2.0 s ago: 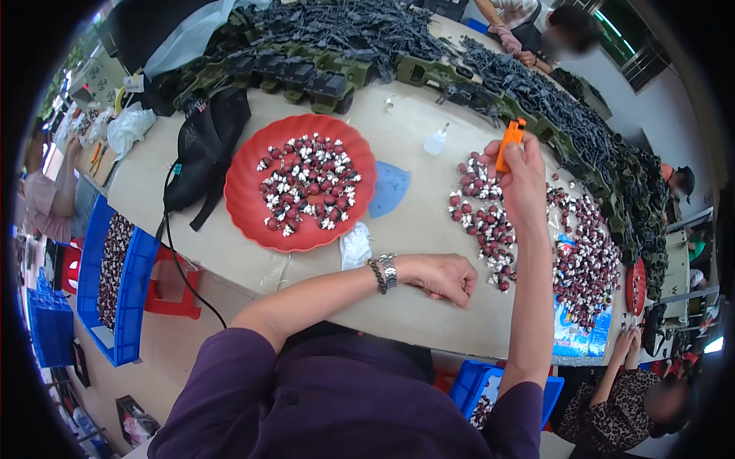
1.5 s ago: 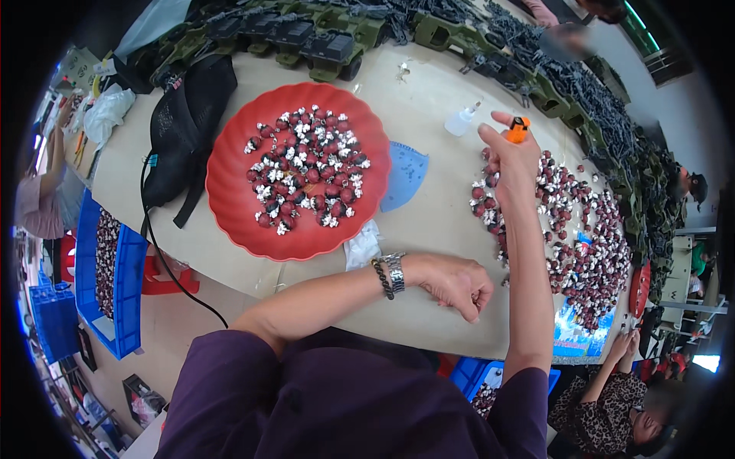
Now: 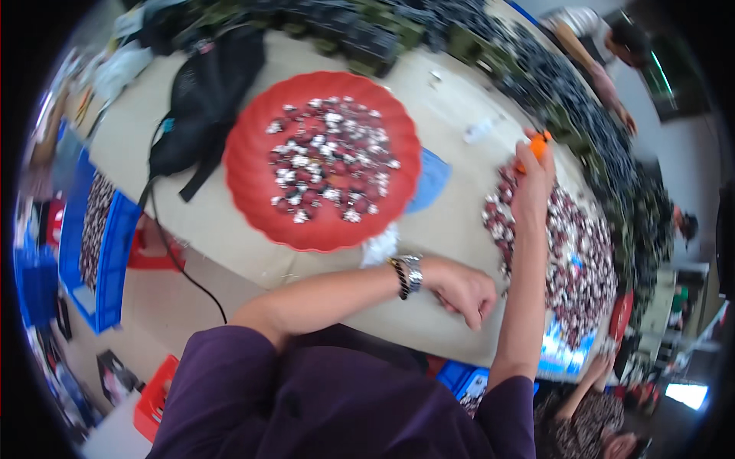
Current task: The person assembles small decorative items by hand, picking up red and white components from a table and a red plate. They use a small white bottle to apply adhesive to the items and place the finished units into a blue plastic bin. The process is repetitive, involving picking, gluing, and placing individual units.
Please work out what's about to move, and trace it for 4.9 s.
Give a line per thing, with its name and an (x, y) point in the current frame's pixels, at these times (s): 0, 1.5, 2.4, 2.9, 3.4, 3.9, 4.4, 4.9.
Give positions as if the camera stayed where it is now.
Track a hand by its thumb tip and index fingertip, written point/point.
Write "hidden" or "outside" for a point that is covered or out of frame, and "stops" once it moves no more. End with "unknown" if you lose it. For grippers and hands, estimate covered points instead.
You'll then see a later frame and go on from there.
orange lighter: (535, 149) (493, 145) (495, 143) (494, 143) (494, 145) (493, 145) (441, 123) (421, 125)
right hand: (515, 142)/(523, 130) (512, 130)/(486, 138) (510, 128)/(487, 134) (509, 129)/(486, 135) (508, 130)/(485, 135) (507, 130)/(483, 137) (437, 127)/(431, 122) (488, 160)/(498, 145)

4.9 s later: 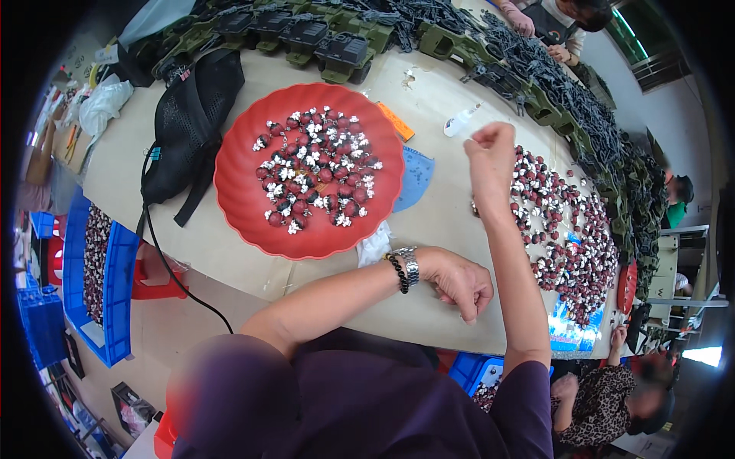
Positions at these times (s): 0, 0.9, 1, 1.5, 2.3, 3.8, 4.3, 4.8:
small white glue bottle: (458, 123) (473, 184) (468, 196) (465, 201) (527, 195) (539, 223) (538, 223) hidden
red and white figurine charm: hidden hidden hidden hidden (509, 229) (487, 203) stops
red and white figurine charm: hidden hidden hidden hidden (473, 241) (459, 224) stops
left hand: (468, 322)/(465, 314) (468, 339)/(471, 337) (466, 342)/(471, 344) (461, 344)/(466, 345) (504, 226)/(519, 226) (488, 196)/(494, 198) stops
right hand: (469, 146)/(477, 130) (468, 188)/(469, 162) (465, 196)/(467, 168) (464, 199)/(466, 173) (524, 190)/(527, 168) (531, 215)/(531, 208) (529, 213)/(529, 207) unknown

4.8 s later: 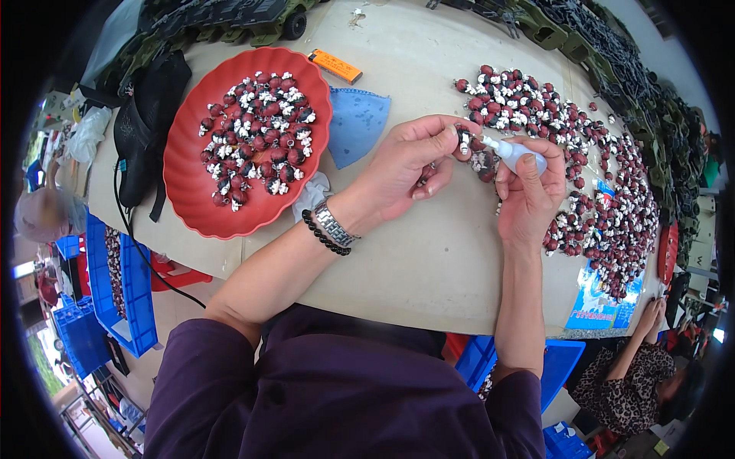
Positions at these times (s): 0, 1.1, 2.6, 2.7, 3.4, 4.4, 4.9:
small white glue bottle: hidden (518, 158) (514, 181) (518, 181) (508, 195) (512, 202) (522, 189)
red and white figurine charm: (464, 142) (464, 141) (475, 161) (479, 153) (476, 159) (479, 166) (484, 157)
red and white figurine charm: (426, 173) (425, 175) (430, 181) (430, 184) hidden (439, 163) (437, 158)
left hand: (457, 128)/(475, 135) (454, 129)/(475, 140) (469, 143)/(478, 152) (472, 149)/(480, 147) (479, 166)/(482, 152) (481, 175)/(486, 156) (484, 176)/(482, 150)

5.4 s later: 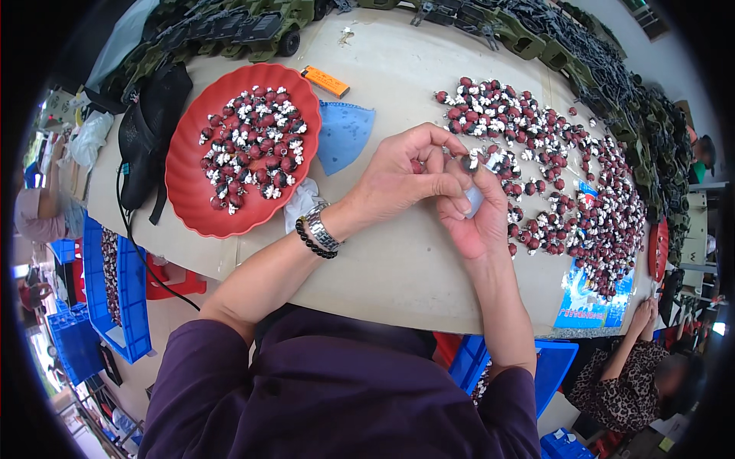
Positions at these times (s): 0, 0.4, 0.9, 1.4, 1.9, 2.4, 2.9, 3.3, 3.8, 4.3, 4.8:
small white glue bottle: (473, 199) (471, 200) (463, 200) (461, 202) (462, 202) (519, 162) (476, 170) (493, 183) (490, 179) (475, 189) (477, 192)
red and white figurine charm: (469, 164) (462, 167) (454, 160) (454, 160) (452, 163) (366, 103) hidden hidden hidden hidden hidden
red and white figurine charm: hidden hidden hidden hidden hidden hidden hidden (458, 175) (424, 141) (441, 170) (442, 172)
left hand: (455, 182)/(463, 152) (459, 183)/(466, 154) (452, 169)/(467, 152) (454, 164)/(460, 161) (449, 159)/(454, 165) (370, 115)/(358, 100) (331, 140)/(327, 122) (451, 168)/(456, 180) (412, 141)/(431, 130) (435, 168)/(440, 159) (434, 169)/(442, 157)
right hand: (477, 162)/(465, 160) (473, 167)/(461, 160) (469, 160)/(451, 152) (467, 160)/(448, 156) (465, 162)/(455, 169) (491, 155)/(499, 154) (471, 181)/(485, 168) (455, 186)/(479, 169) (452, 182)/(470, 162) (436, 188)/(445, 155) (438, 187)/(444, 153)

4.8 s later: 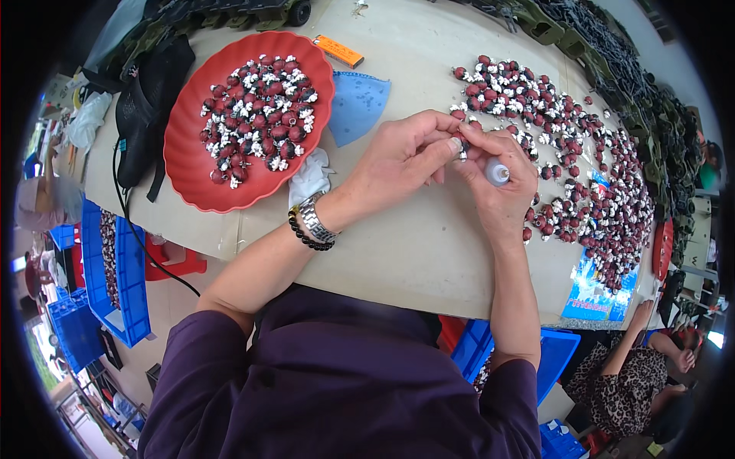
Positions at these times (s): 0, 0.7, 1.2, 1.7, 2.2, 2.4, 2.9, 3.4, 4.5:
small white glue bottle: (497, 171) (492, 168) (493, 168) (490, 168) (523, 153) (491, 151) (512, 162) (500, 173) (499, 172)
red and white figurine charm: (462, 148) (458, 148) (458, 146) (458, 147) (427, 117) (412, 111) (422, 150) (435, 172) (430, 177)
red and white figurine charm: hidden hidden hidden hidden hidden hidden (476, 142) (458, 151) (455, 157)
left hand: (455, 144)/(461, 133) (448, 144)/(464, 138) (449, 142)/(458, 137) (453, 139)/(464, 137) (421, 100)/(438, 113) (408, 95)/(425, 109) (434, 116)/(454, 132) (455, 142)/(470, 151) (453, 151)/(472, 147)
right hand: (456, 164)/(465, 129) (456, 164)/(460, 132) (457, 164)/(462, 131) (453, 166)/(459, 134) (493, 144)/(499, 121) (479, 153)/(488, 137) (481, 154)/(480, 128) (465, 161)/(464, 131) (462, 161)/(462, 140)

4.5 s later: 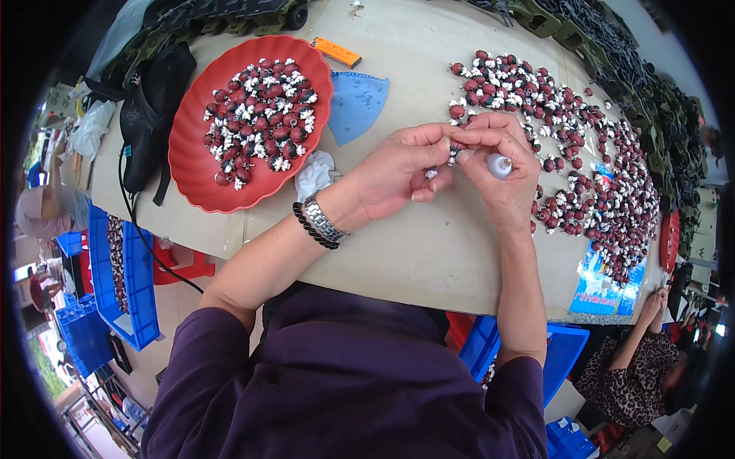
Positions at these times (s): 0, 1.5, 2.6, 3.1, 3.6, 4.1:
small white glue bottle: (500, 165) (473, 145) (568, 22) outside (478, 106) (470, 122)
left hand: (452, 145)/(472, 141) (424, 106)/(426, 107) (395, 101)/(404, 133) (398, 99)/(413, 126) (401, 103)/(414, 128) (402, 107)/(415, 128)
right hand: (462, 155)/(461, 134) (472, 139)/(473, 122) (546, 27)/(560, 24) outside (466, 102)/(473, 87) (456, 122)/(457, 100)

